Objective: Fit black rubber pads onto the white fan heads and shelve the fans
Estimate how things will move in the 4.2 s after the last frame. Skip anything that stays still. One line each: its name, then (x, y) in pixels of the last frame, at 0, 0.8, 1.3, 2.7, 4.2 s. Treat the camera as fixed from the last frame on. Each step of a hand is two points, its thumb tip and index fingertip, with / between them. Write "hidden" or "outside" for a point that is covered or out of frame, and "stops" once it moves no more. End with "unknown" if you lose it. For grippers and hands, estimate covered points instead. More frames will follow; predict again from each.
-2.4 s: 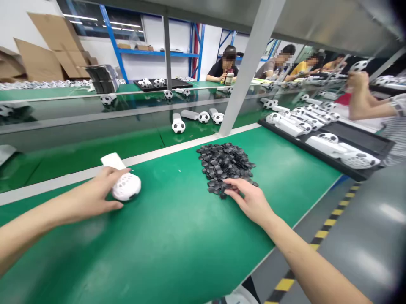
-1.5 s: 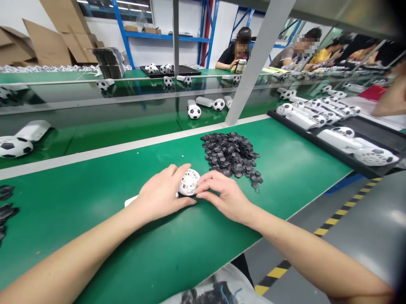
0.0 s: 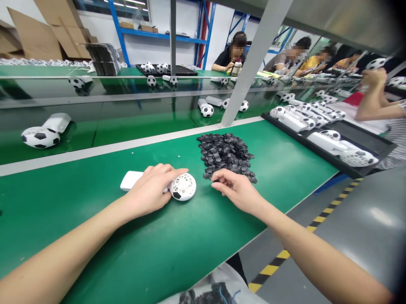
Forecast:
black rubber pad: (214, 182) (200, 193) (190, 195) hidden hidden
left hand: (167, 188)/(188, 172) (189, 206)/(189, 173) (194, 201)/(189, 175) (192, 195)/(190, 178) (179, 203)/(194, 184)
right hand: (214, 185)/(213, 185) (202, 196)/(195, 194) (191, 195)/(193, 196) (188, 193)/(188, 179) (196, 191)/(184, 194)

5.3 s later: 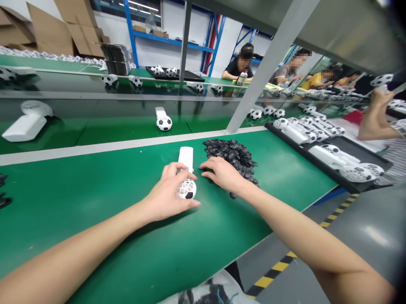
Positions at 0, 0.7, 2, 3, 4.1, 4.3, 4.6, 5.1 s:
white soccer-ball handheld fan: (187, 177) (183, 174) (177, 174) (181, 170) (169, 113) stops
white soccer-ball handheld fan: (29, 121) (29, 121) (29, 121) (29, 121) (127, 125) (146, 159) (175, 182) (192, 184)
left hand: (197, 204)/(196, 181) (182, 197)/(191, 176) (186, 188)/(187, 173) (181, 189)/(187, 174) (126, 134)/(115, 120) (137, 171)/(132, 150) (164, 200)/(165, 170) (191, 198)/(192, 166)
right hand: (204, 171)/(201, 170) (209, 172)/(206, 173) (185, 183)/(185, 184) (180, 188)/(188, 175) (232, 186)/(225, 184) (235, 186)/(228, 182) (240, 185)/(232, 181) (199, 192)/(198, 195)

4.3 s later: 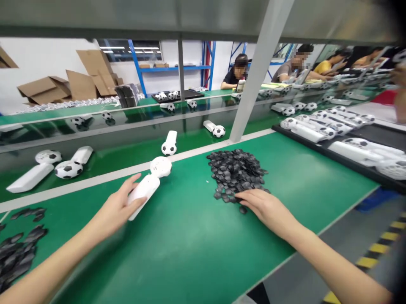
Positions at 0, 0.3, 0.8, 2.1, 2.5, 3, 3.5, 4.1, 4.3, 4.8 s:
white soccer-ball handheld fan: (150, 183) (176, 206) (184, 208) (180, 210) (179, 207) (177, 209) stops
black rubber pad: hidden hidden hidden (216, 195) (214, 197) (207, 210) (198, 217) (197, 215) (198, 211) (196, 215)
left hand: (145, 196)/(140, 175) (170, 222)/(170, 191) (197, 218)/(195, 183) (181, 208)/(197, 188) (178, 206)/(198, 190) (178, 210)/(198, 192) (201, 230)/(197, 190) (203, 222)/(197, 193) stops
right hand: (244, 200)/(236, 197) (249, 198)/(240, 195) (202, 211)/(202, 215) (218, 196)/(216, 195) (218, 199)/(213, 198) (209, 213)/(204, 209) (200, 217)/(198, 221) (200, 216)/(200, 222) (201, 214)/(201, 218) (199, 214)/(204, 210)

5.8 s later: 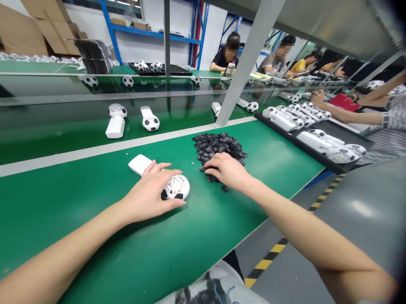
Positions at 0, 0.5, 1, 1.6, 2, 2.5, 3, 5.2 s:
white soccer-ball handheld fan: (168, 182) (171, 178) (173, 177) (177, 177) (175, 174) (171, 171) (177, 172) (121, 128)
left hand: (186, 203)/(183, 175) (181, 204)/(187, 174) (181, 207)/(187, 179) (184, 202)/(188, 182) (184, 203)/(183, 179) (161, 193)/(175, 175) (158, 193)/(175, 173) outside
right hand: (207, 169)/(205, 169) (200, 169)/(194, 167) (192, 192)/(188, 198) (182, 198)/(187, 188) (204, 167)/(203, 163) (209, 165)/(199, 163) (179, 186)/(178, 190) unknown

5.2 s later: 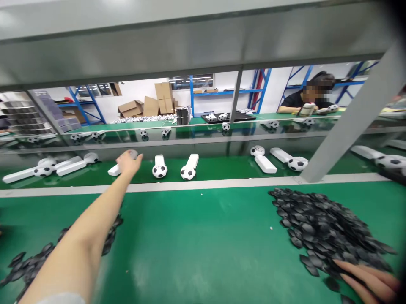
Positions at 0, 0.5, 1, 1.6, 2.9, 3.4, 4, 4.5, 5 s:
white soccer-ball handheld fan: (122, 165) (152, 185) (200, 218) (271, 253) (268, 253) (272, 254) (258, 239) (252, 236) (256, 239)

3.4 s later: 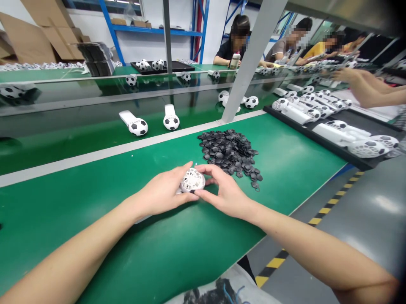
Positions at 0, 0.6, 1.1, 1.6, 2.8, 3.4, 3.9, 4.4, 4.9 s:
white soccer-ball handheld fan: (188, 183) (179, 177) (174, 177) (177, 178) (176, 176) stops
left hand: (196, 196)/(194, 164) (181, 187)/(185, 165) (171, 182)/(186, 161) (172, 182)/(191, 163) (194, 190)/(193, 168) (193, 194)/(190, 167) (185, 196)/(192, 171) (187, 204)/(196, 182) (189, 196)/(194, 175)
right hand: (198, 193)/(194, 171) (213, 165)/(212, 165) (211, 173)/(210, 173) (212, 171)/(205, 168) (190, 187)/(195, 177) (210, 163)/(204, 163) (202, 182)/(199, 184) (204, 186)/(195, 193) (188, 193)/(189, 180)

